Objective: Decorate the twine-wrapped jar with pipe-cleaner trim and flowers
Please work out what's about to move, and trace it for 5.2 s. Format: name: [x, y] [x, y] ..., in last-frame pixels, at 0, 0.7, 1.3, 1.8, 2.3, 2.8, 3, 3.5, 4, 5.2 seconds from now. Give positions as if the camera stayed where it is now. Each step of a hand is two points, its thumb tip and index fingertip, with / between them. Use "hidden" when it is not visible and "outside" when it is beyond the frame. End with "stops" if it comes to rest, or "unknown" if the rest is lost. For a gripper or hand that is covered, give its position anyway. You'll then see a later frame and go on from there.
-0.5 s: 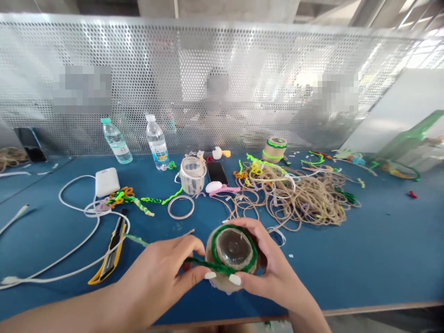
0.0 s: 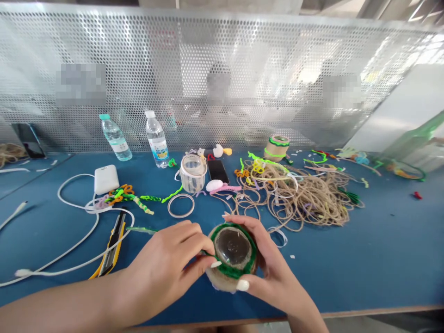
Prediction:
twine-wrapped jar: [232, 255] [230, 264] [232, 266] [235, 265] [234, 261] [235, 271] [236, 272] [236, 265] stops
dark green pipe cleaner: [223, 267] [217, 273] [220, 276] [231, 281] [216, 255] [224, 292] [222, 287] [223, 276] stops
left hand: [210, 253]/[210, 259] [209, 266]/[201, 255] [204, 276]/[218, 253] [205, 276]/[225, 274] [213, 285]/[220, 280] [194, 272]/[207, 267] [202, 300]/[210, 268] [203, 262]/[213, 265] [208, 254]/[214, 262] [204, 268]/[209, 267]
right hand: [231, 277]/[231, 222] [244, 288]/[223, 226] [225, 284]/[237, 235] [237, 296]/[234, 235] [228, 278]/[236, 232] [243, 294]/[229, 230] [261, 307]/[246, 215] [229, 280]/[244, 235] [231, 282]/[241, 239] [240, 284]/[240, 233]

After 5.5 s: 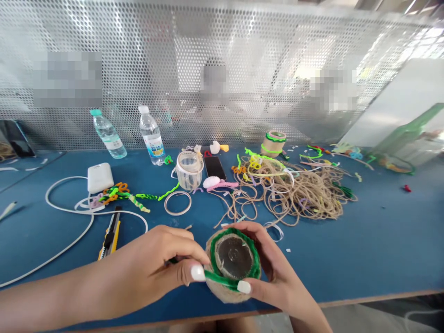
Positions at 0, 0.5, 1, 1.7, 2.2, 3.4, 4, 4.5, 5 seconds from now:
left hand: [207, 265]/[208, 277] [204, 276]/[205, 277] [202, 274]/[211, 273] [214, 258]/[218, 256] [224, 263]/[221, 268] [203, 257]/[212, 272] [205, 258]/[213, 274] [205, 267]/[207, 269] [194, 267]/[213, 250]
right hand: [240, 284]/[237, 230] [241, 286]/[238, 231] [234, 274]/[246, 224] [233, 282]/[236, 232] [235, 288]/[231, 231] [236, 308]/[226, 225] [237, 295]/[231, 283] [244, 294]/[231, 279] [220, 278]/[234, 231]

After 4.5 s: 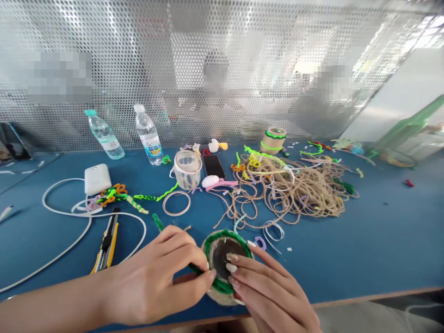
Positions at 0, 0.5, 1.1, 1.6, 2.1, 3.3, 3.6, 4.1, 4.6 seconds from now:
twine-wrapped jar: [227, 266] [229, 268] [229, 278] [232, 278] [227, 280] [223, 295] [222, 293] [227, 283] [224, 284]
dark green pipe cleaner: [221, 286] [214, 280] [222, 300] [219, 303] [214, 297] [225, 326] [218, 326] [228, 320] hidden
left hand: [203, 273]/[205, 275] [191, 275]/[210, 256] [202, 282]/[212, 292] [198, 278]/[212, 299] [203, 273]/[209, 266] outside/[220, 309] outside/[211, 315] [205, 306]/[210, 303] unknown
right hand: [245, 299]/[230, 286] [219, 284]/[233, 234] [232, 323]/[222, 237] [227, 288]/[233, 242] [222, 307]/[229, 241] [205, 332]/[226, 262] outside/[216, 264] [239, 332]/[230, 309] [208, 319]/[238, 265]

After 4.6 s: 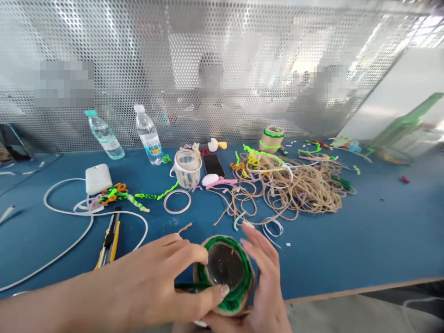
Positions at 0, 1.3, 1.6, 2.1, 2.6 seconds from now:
twine-wrapped jar: [225, 274] [219, 262] stops
right hand: [210, 307]/[239, 255] [226, 292]/[217, 279] [228, 294]/[219, 280] [227, 285]/[215, 283] [226, 286]/[215, 282]

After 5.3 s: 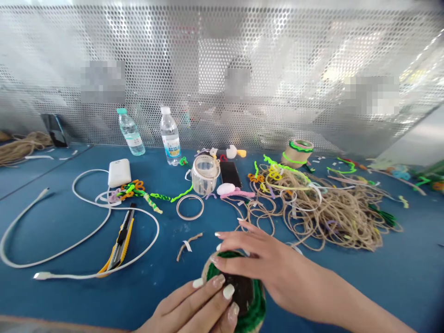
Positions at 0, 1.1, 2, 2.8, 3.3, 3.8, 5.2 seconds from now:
twine-wrapped jar: [234, 291] [237, 328] [241, 159] [270, 142] [259, 150] [242, 163] [211, 212]
dark green pipe cleaner: [253, 314] [250, 324] [239, 200] hidden hidden hidden hidden
orange pipe-cleaner flower: [136, 191] [136, 191] [136, 191] [136, 191] [136, 191] [136, 191] [183, 139]
left hand: [221, 305]/[230, 305] outside/[249, 288] [249, 175]/[234, 149] [278, 160]/[251, 109] [274, 152]/[260, 90] [137, 185]/[127, 189] [171, 102]/[172, 101]
right hand: [245, 264]/[214, 265] outside/[249, 256] [297, 137]/[266, 137] [256, 155]/[302, 118] [247, 162]/[278, 124] [230, 177]/[255, 133] [203, 222]/[212, 187]

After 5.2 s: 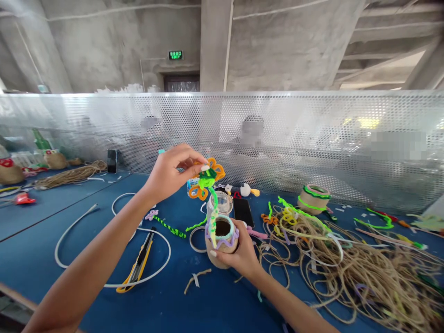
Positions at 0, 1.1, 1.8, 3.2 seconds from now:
twine-wrapped jar: [222, 242] [234, 228] [251, 214] [244, 225]
orange pipe-cleaner flower: [208, 182] [234, 194] [273, 197] [260, 198]
lilac pipe-cleaner flower with green stem: [165, 224] [165, 224] [167, 209] [243, 203]
left hand: [206, 166]/[206, 164] [170, 201]/[173, 200] [155, 202]/[160, 203] [257, 200]/[269, 174]
right hand: [214, 250]/[225, 220] [227, 231]/[240, 207] [242, 219]/[254, 200] [238, 233]/[248, 196]

